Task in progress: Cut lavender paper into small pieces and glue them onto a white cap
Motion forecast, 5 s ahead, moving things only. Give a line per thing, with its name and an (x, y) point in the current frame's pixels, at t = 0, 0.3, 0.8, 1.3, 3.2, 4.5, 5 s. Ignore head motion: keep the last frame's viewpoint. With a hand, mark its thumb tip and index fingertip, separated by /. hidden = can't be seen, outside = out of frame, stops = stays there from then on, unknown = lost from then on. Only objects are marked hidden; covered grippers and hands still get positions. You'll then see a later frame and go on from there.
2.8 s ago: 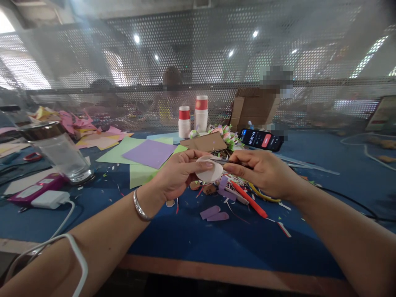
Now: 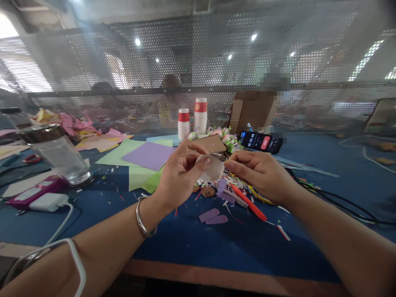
left hand: (216, 159)/(205, 156) (211, 162)/(209, 158) (214, 163)/(203, 160) (214, 162)/(202, 160) (214, 162)/(196, 158) stops
right hand: (223, 163)/(233, 177) (223, 162)/(234, 177) (224, 166)/(231, 175) (222, 166)/(233, 176) (217, 165)/(230, 178) stops

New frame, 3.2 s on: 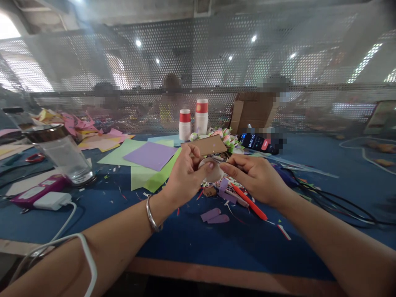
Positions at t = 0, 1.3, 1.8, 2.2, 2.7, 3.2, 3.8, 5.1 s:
white paper cap: (212, 170) (211, 173) (211, 174) (211, 176) (212, 174) (213, 176) (211, 177) (205, 156)
left hand: (217, 163)/(199, 158) (223, 165)/(201, 158) (222, 165)/(199, 157) (225, 167)/(202, 159) (219, 166)/(206, 158) (217, 163)/(210, 165) (216, 161)/(209, 162) (218, 171)/(207, 147)
right hand: (219, 165)/(232, 178) (218, 166)/(230, 178) (218, 166)/(232, 180) (217, 168)/(228, 179) (222, 158)/(232, 172) (219, 160)/(225, 173) (215, 168)/(222, 175) (224, 159)/(230, 174)

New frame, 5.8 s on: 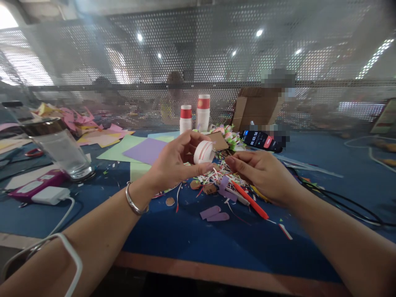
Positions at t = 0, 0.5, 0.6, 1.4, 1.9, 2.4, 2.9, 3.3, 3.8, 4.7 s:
white paper cap: (204, 153) (199, 152) (198, 153) (209, 166) (211, 167) (210, 166) (212, 166) (204, 165) (197, 158) (199, 164)
small metal scissors: (230, 155) (228, 157) (229, 157) (225, 159) (226, 159) (226, 159) (229, 156) (228, 154) (221, 161) (221, 164)
left hand: (217, 168)/(209, 145) (204, 154)/(205, 146) (205, 155)/(206, 146) (214, 160)/(203, 158) (217, 160)/(206, 159) (217, 161)/(204, 161) (218, 163)/(211, 160) (214, 160)/(209, 157) (199, 161)/(204, 155) (201, 166)/(207, 161)
right hand: (224, 159)/(240, 176) (221, 162)/(242, 176) (222, 162)/(242, 176) (222, 164)/(234, 174) (224, 163)/(236, 175) (222, 163)/(236, 175) (226, 159)/(240, 175) (225, 158)/(236, 171) (219, 165)/(231, 175) (217, 167)/(233, 181)

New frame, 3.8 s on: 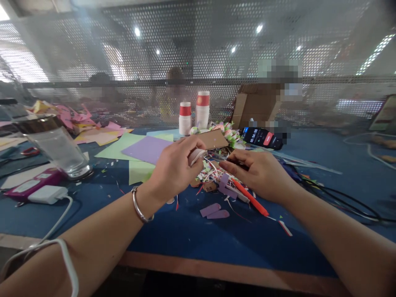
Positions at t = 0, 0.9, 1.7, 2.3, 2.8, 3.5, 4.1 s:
white paper cap: (197, 156) (199, 161) (198, 165) (204, 165) (211, 173) (202, 160) (196, 150)
small metal scissors: (222, 158) (221, 162) (222, 166) (229, 151) (228, 156) (226, 158) (209, 187)
left hand: (199, 158)/(204, 153) (201, 163)/(207, 159) (209, 160)/(208, 157) (214, 157)/(205, 156) (221, 167)/(207, 151) (204, 151)/(197, 148) (195, 148)/(193, 142)
right hand: (219, 163)/(231, 173) (217, 165)/(233, 178) (223, 166)/(248, 177) (231, 152)/(237, 166) (218, 165)/(223, 169) (220, 164)/(223, 164) (213, 190)/(212, 185)

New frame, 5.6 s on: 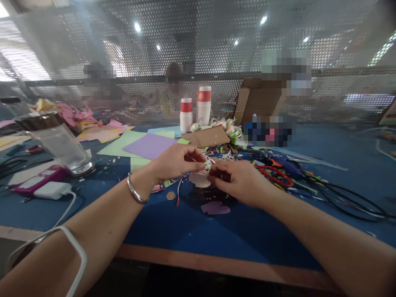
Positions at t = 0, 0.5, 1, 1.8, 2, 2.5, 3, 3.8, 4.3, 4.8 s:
white paper cap: (204, 163) (204, 163) (204, 149) (200, 145) (200, 144) (197, 142) (199, 144) stops
white paper cap: (200, 179) (212, 158) (223, 152) (210, 167) stops
small metal scissors: (205, 196) (205, 196) (205, 196) (204, 197) (205, 196) (213, 172) (224, 147) (220, 158) stops
left hand: (207, 168)/(206, 164) (214, 163)/(207, 165) (200, 141)/(204, 144) (194, 138)/(205, 139) (194, 138)/(207, 140) (195, 138)/(198, 131) (204, 152)/(202, 137) (206, 154)/(202, 137) (204, 157)/(203, 138) (202, 157)/(205, 137)
right hand: (210, 177)/(212, 181) (211, 164)/(214, 169) (220, 161)/(225, 167) (215, 199)/(216, 194) (215, 198)/(213, 192) (224, 175)/(227, 179) (227, 147)/(233, 167) (217, 160)/(218, 167) (217, 160)/(221, 170) (218, 160)/(222, 170)

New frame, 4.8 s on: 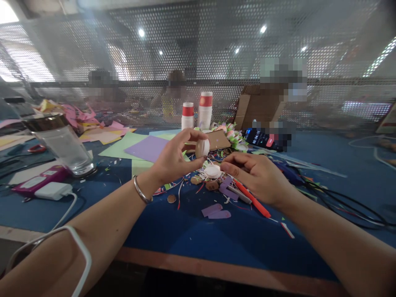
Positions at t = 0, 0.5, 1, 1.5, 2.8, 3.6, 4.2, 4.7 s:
white paper cap: (203, 148) (204, 148) (205, 151) (205, 152) (213, 172) (214, 175) (213, 179) (214, 179)
small metal scissors: (221, 161) (225, 158) (224, 160) (225, 159) (231, 158) (230, 157) (228, 161) (229, 156)
left hand: (204, 160)/(207, 141) (204, 161)/(208, 142) (205, 163)/(213, 146) (205, 162)/(211, 145) (223, 172)/(219, 172) (224, 171)/(220, 175) (222, 176)/(220, 180) (228, 176)/(225, 176)
right hand: (219, 164)/(223, 174) (225, 158)/(230, 171) (225, 160)/(228, 172) (225, 158)/(229, 172) (220, 167)/(229, 172) (220, 171)/(229, 173) (217, 176)/(227, 177) (221, 170)/(228, 174)

